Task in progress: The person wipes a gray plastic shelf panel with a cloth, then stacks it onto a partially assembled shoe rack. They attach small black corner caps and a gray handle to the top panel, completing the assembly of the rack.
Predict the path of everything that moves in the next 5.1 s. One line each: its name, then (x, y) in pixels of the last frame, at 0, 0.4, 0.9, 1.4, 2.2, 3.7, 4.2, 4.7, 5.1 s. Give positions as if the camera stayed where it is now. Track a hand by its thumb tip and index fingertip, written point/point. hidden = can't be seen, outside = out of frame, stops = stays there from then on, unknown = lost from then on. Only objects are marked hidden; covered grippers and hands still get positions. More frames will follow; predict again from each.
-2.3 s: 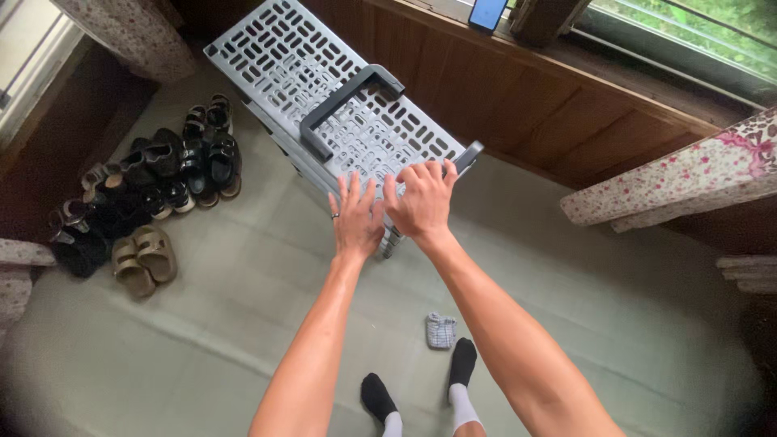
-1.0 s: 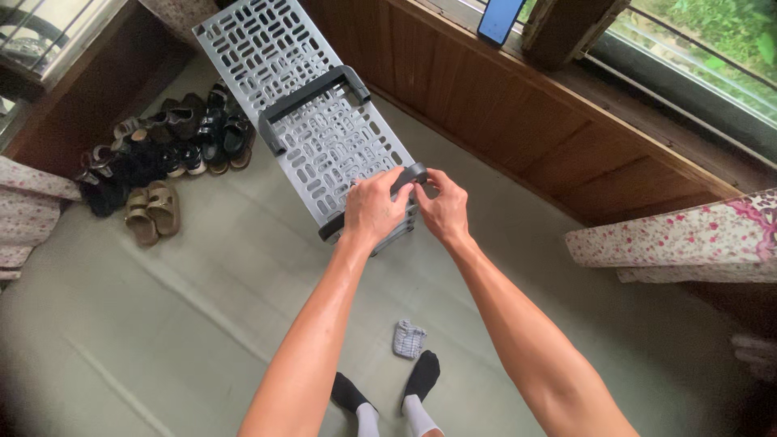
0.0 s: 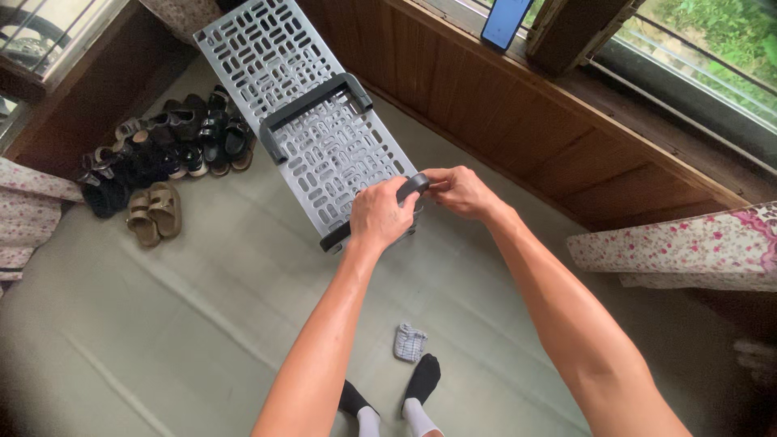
dark gray U-shaped handle: (379, 206) (380, 208) (375, 213) (377, 214) (371, 220) (370, 221) (368, 221) (355, 239) (372, 223)
left hand: (416, 195)/(408, 189) (415, 196)/(407, 187) (411, 195)/(404, 195) (390, 184)/(392, 187) (371, 174)/(358, 192) (367, 177)/(356, 188) (366, 178)/(355, 191) (305, 211)/(304, 214) (312, 206)/(323, 229)
right hand: (427, 195)/(416, 181) (429, 196)/(414, 182) (413, 178)/(414, 178) (414, 164)/(416, 173) (392, 158)/(409, 173) (379, 155)/(407, 184) (379, 152)/(413, 175) (365, 173)/(384, 171) (322, 191)/(342, 197)

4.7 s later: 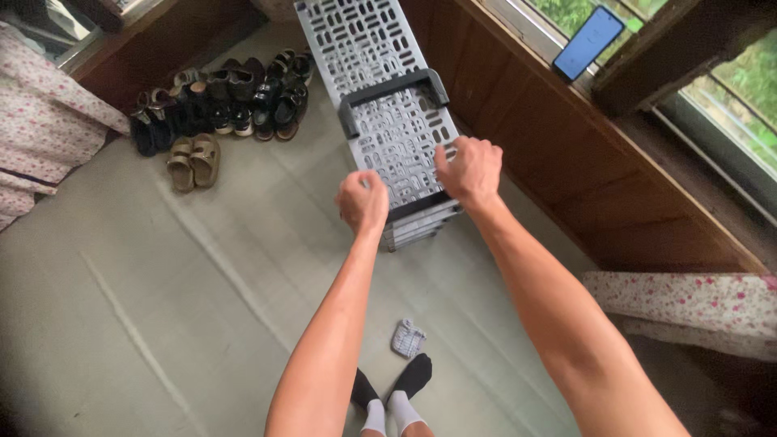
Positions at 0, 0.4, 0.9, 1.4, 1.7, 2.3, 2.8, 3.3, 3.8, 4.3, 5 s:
dark gray U-shaped handle: (419, 205) (435, 196) (433, 189) (431, 187) (431, 185) (427, 196) (432, 194) (429, 195) (410, 200) (447, 188) (447, 188)
left hand: (370, 173)/(365, 177) (373, 172)/(372, 199) (371, 170)/(378, 198) (370, 166)/(377, 196) (369, 166)/(379, 196) (379, 168)/(368, 195) (378, 169)/(376, 198) (376, 170)/(375, 200) (371, 168)/(360, 185) (346, 124)/(340, 130) (353, 89)/(339, 97)
right hand: (438, 150)/(454, 153) (395, 157)/(407, 168) (394, 156)/(409, 170) (393, 155)/(406, 169) (394, 154)/(405, 167) (453, 148)/(470, 147) (456, 141)/(466, 171) (452, 150)/(464, 177) (432, 134)/(444, 141) (382, 122)/(393, 126) (401, 82)/(420, 73)

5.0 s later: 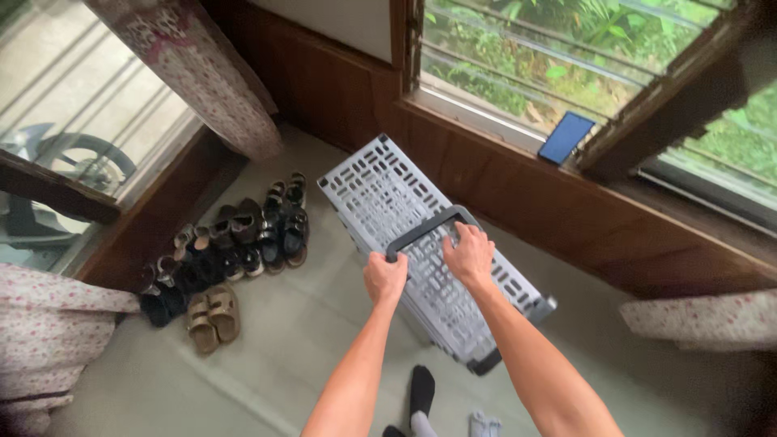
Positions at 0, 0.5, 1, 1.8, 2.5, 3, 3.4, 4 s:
dark gray U-shaped handle: (425, 227) (392, 191) (358, 161) (354, 147) (369, 147) (418, 187) (439, 191) (439, 198)
left hand: (400, 253)/(387, 261) (373, 223)/(360, 219) (332, 184)/(322, 178) (333, 170)/(325, 163) (348, 167)/(342, 169) (393, 207)/(389, 206) (417, 213)/(412, 212) (414, 222)/(406, 209)
right hand: (446, 238)/(457, 223) (411, 200)/(420, 186) (387, 161)/(396, 149) (379, 177)/(391, 158) (356, 209)/(387, 168) (396, 248)/(436, 210) (436, 242)/(465, 221) (463, 192)/(475, 182)

